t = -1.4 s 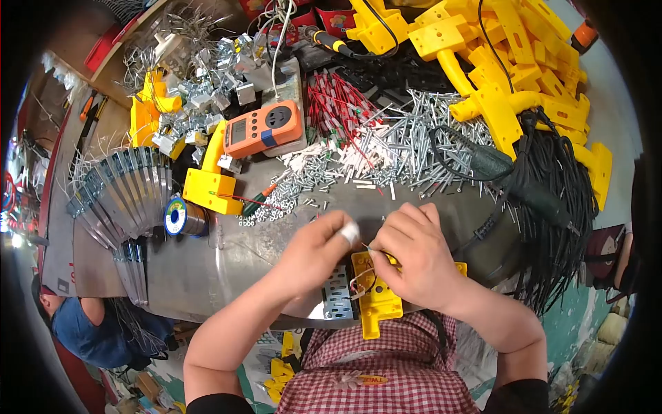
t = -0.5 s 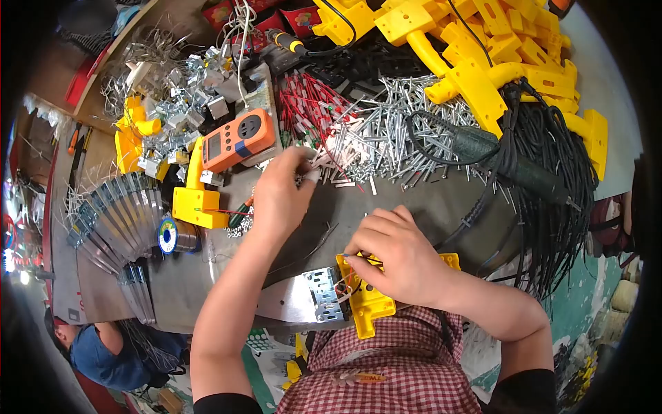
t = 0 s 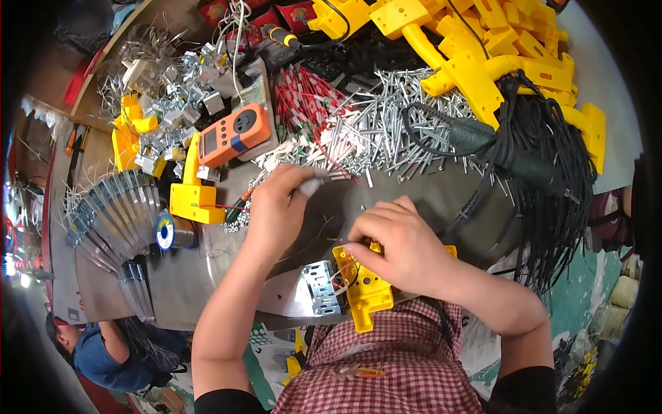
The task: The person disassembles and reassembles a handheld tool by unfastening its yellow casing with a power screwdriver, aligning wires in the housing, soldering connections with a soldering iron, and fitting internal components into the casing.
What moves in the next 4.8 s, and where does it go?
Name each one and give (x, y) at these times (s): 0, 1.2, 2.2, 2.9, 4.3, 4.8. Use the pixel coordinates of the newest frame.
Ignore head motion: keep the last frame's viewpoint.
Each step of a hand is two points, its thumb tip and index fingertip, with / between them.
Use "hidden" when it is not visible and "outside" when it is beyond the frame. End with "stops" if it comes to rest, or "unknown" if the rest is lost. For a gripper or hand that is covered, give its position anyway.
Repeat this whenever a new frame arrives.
yellow tool casing with metal heating plate: (359, 285) (358, 289) (338, 298) (338, 298) (352, 280) (350, 283)
small white and metal thermostat switch: hidden hidden (193, 120) (207, 264) (427, 335) (430, 333)
small white insulating sleeve: (323, 179) (356, 244) hidden hidden (334, 288) (334, 288)
left hand: (307, 187)/(313, 173) (341, 251)/(345, 237) (196, 121)/(195, 117) (184, 256)/(165, 240) (339, 316)/(313, 259) (338, 315)/(308, 258)
right hand: (351, 251)/(362, 244) (370, 254)/(380, 246) (350, 246)/(343, 225) (235, 291)/(195, 229) (415, 302)/(398, 289) (416, 300)/(397, 290)

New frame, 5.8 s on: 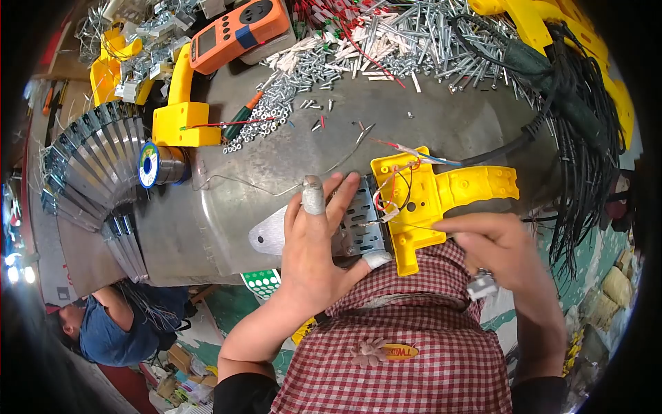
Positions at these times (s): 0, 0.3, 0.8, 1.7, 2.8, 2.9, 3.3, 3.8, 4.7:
yellow tool casing with metal heating plate: (398, 210) (392, 198) (391, 193) (373, 172) (356, 167) (356, 166) (358, 168) (357, 169) (361, 174)
small white and metal thermostat switch: (481, 287) (476, 280) (467, 268) hidden hidden (421, 225) (437, 216) (420, 217) (394, 187)
small white insulating sleeve: (391, 215) (391, 215) (390, 217) (355, 187) stops
left hand: (376, 258)/(350, 176) (379, 272)/(372, 229) (380, 279)/(390, 252) (382, 264)/(378, 202) (358, 255)/(366, 191) (357, 255)/(368, 196) (353, 282)/(378, 232) (348, 267)/(367, 238) (353, 267)/(364, 234)
right hand: (459, 237)/(436, 225) (442, 220)/(423, 207) (436, 219)/(420, 207) (411, 265)/(404, 245) (407, 257)/(389, 231) (418, 256)/(398, 222) (438, 238)/(434, 192) (421, 240)/(416, 187) (394, 211)/(397, 172)

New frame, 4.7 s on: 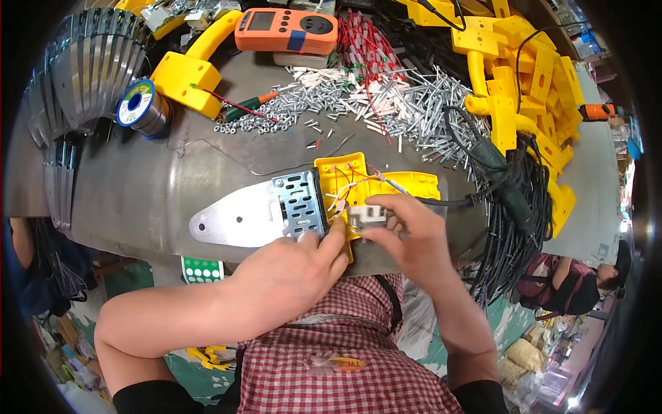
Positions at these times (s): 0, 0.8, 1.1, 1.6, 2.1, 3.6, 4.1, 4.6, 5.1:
black and yellow soldering iron: hidden outside outside outside outside (462, 68) (469, 69) (454, 73) (454, 71)
strand of solder wire: (264, 174) (278, 165) (274, 150) (339, 78) (349, 140) (356, 153) (353, 160) (348, 168) (345, 171)
left hand: (313, 275)/(328, 249) (249, 170)/(264, 156) (242, 166)/(258, 148) (277, 123)/(313, 78) (320, 157)/(328, 138) (322, 161)/(331, 142) (321, 178)/(324, 160) (318, 182)/(321, 164) (317, 183)/(322, 167)
right hand: (362, 235)/(373, 205) (377, 252)/(385, 202) (421, 179)/(420, 150) (347, 101)/(343, 93) outside (481, 29)/(461, 52) (489, 29)/(468, 54) (469, 28)/(452, 44) (470, 23)/(456, 46)

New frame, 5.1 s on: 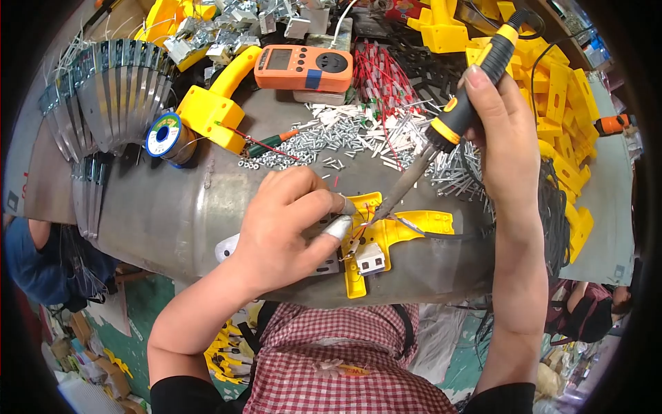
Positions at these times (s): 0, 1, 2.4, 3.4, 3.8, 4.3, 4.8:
black and yellow soldering iron: (453, 120) (405, 155) (451, 183) (449, 183) (453, 184) stops
strand of solder wire: (354, 215) (331, 262) (350, 260) (321, 230) (258, 187) stops
left hand: (330, 224)/(334, 209) (311, 265)/(308, 251) (333, 273)/(330, 259) (302, 248)/(315, 230) (330, 253)/(351, 241) (351, 246)/(355, 234) (348, 247)/(348, 231)
right hand: (469, 65)/(458, 88) (412, 96)/(407, 119) (480, 145)/(460, 155) (478, 147)/(461, 165) (478, 147)/(462, 165) (474, 147)/(456, 159) (476, 148)/(456, 157)

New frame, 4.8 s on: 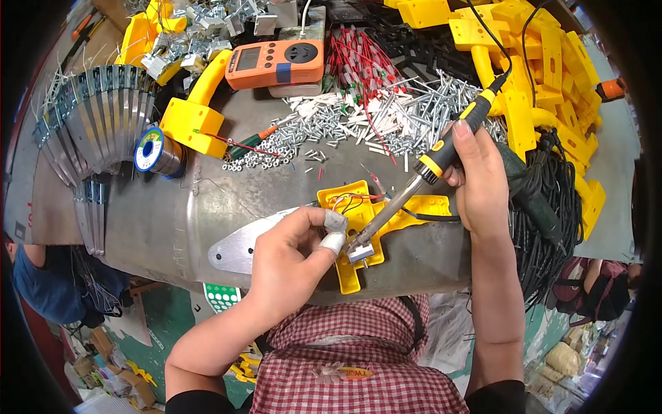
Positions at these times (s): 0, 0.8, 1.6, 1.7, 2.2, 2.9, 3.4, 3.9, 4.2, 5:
black and yellow soldering iron: (438, 161) (441, 160) (449, 157) (462, 155) (494, 243) (439, 149) stops
strand of solder wire: (219, 190) (219, 190) (219, 190) (219, 190) (219, 190) (219, 190) (219, 190) (219, 190) (219, 190) (328, 236)
left hand: (334, 242)/(333, 225) (334, 239)/(335, 223) (338, 242)/(338, 221) (338, 242)/(338, 222) (339, 238)/(336, 222) (337, 235)/(337, 223) (336, 239)/(337, 224) (334, 240)/(337, 225) (334, 240)/(335, 225) (300, 254)/(304, 240)
right hand: (461, 121)/(443, 133) (467, 121)/(450, 139) (474, 121)/(456, 136) (490, 120)/(467, 130) (502, 209)/(488, 215) (454, 116)/(443, 136) stops

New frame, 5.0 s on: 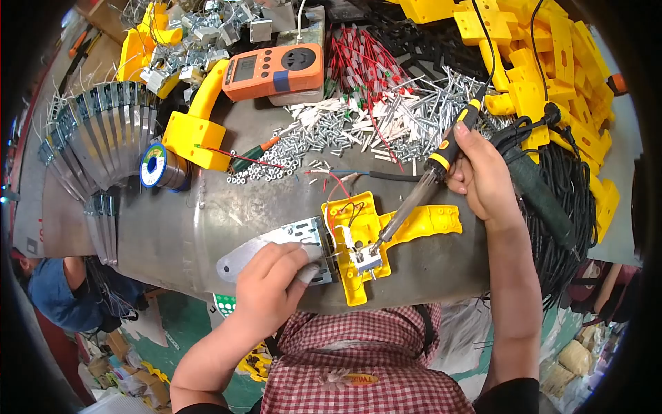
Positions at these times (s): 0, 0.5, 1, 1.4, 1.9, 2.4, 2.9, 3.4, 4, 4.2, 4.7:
strand of solder wire: (329, 256) (352, 257) (356, 254) (363, 252) (282, 250) (218, 224) stops
left hand: (305, 268)/(308, 254) (329, 266)/(349, 251) (332, 266)/(349, 247) (334, 270)/(354, 249) (276, 255)/(275, 237) (312, 190)/(313, 176) (326, 160)/(315, 137) (345, 193)/(350, 175) (349, 236)/(358, 191) (350, 235)/(352, 182) (354, 241)/(364, 192)

